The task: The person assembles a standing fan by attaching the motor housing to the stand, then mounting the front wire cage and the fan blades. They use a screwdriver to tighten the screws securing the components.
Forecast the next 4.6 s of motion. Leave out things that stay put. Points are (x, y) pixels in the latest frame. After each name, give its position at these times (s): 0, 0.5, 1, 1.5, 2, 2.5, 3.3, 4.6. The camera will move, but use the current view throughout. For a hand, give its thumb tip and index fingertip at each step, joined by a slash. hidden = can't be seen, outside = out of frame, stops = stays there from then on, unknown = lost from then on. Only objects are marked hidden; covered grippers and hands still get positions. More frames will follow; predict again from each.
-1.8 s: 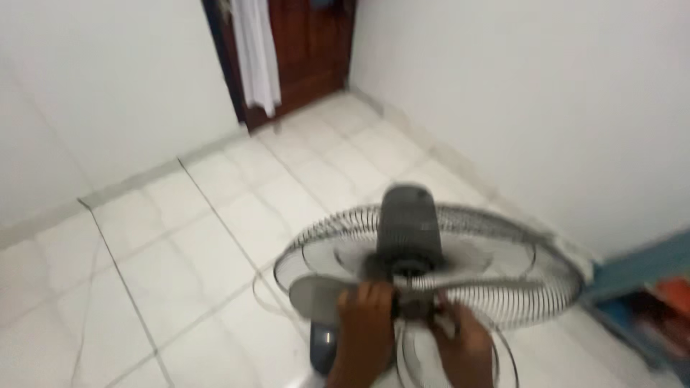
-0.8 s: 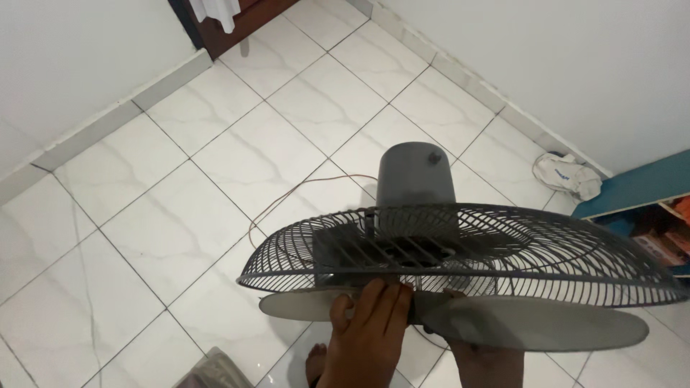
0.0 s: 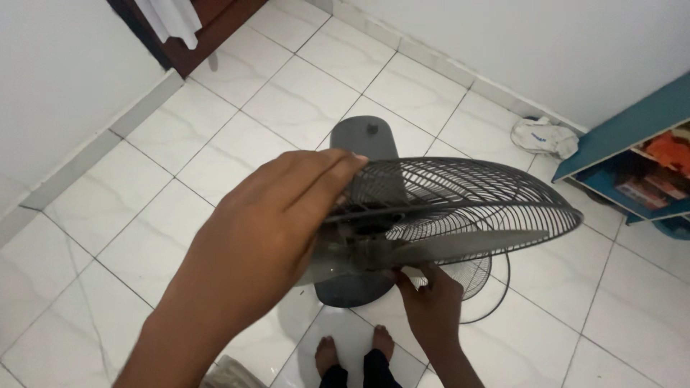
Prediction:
grey three-blade fan propeller: (375, 254) (382, 244) (381, 252) (377, 258) (376, 261) (389, 256) (390, 247) (397, 241)
left hand: (321, 225)/(355, 154) (315, 216)/(354, 172) (317, 220)/(354, 177) (322, 223)/(357, 183) (352, 227)/(365, 179) (358, 207)/(354, 175) (337, 174)/(314, 178) (393, 251)/(413, 218)
right hand: (396, 273)/(404, 262) (377, 270)/(373, 263) (382, 293)/(402, 277) (361, 282)/(401, 257) (349, 271)/(389, 248) (371, 253)/(399, 247) (365, 265)/(421, 246) (367, 257)/(425, 237)

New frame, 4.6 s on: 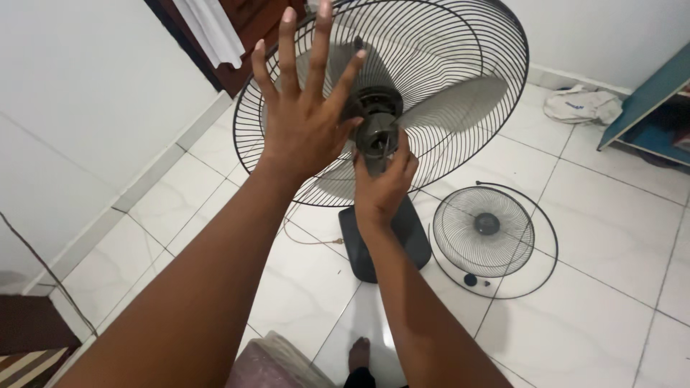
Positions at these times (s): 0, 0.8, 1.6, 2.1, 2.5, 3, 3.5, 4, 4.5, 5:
grey three-blade fan propeller: (378, 135) (382, 134) (377, 125) (392, 132) (384, 134) (378, 130) (365, 139) (367, 147) (372, 158) (364, 156)
left hand: (363, 117)/(357, 57) (359, 157)/(342, 109) (349, 182)/(333, 173) (342, 183)/(329, 174) (343, 177)/(332, 169) (342, 174)/(330, 163) (345, 159)/(331, 150) (346, 150)/(337, 148) (373, 171)/(339, 144) (419, 216)/(413, 177)
right hand: (357, 154)/(400, 127) (361, 141)/(405, 119) (362, 148)/(388, 108) (370, 144)/(418, 130) (364, 133)/(405, 132) (358, 141)/(398, 135) (345, 155)/(384, 128) (360, 150)/(382, 153) (418, 198)/(434, 156) (408, 230)/(409, 203)

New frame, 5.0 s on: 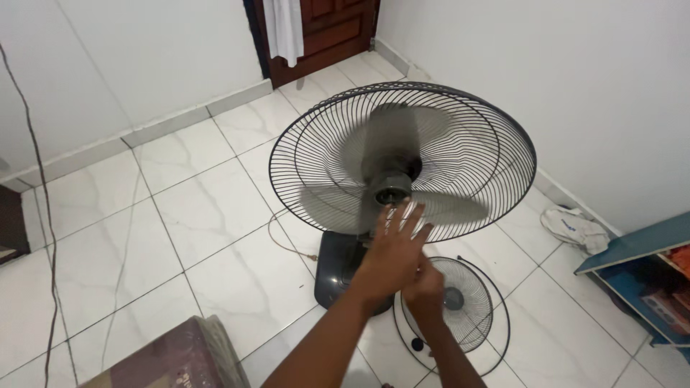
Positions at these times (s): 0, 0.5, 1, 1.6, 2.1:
small screwdriver: hidden (456, 216) (451, 212) (470, 190) (436, 198)
left hand: (419, 256)/(427, 223) (354, 195)/(343, 155) (357, 203)/(350, 160) (357, 196)/(355, 173) (367, 172)/(374, 173)
right hand: (403, 264)/(412, 242) (436, 223)/(469, 194) (431, 214)/(469, 181) (453, 182)/(479, 148) (431, 199)/(435, 193)

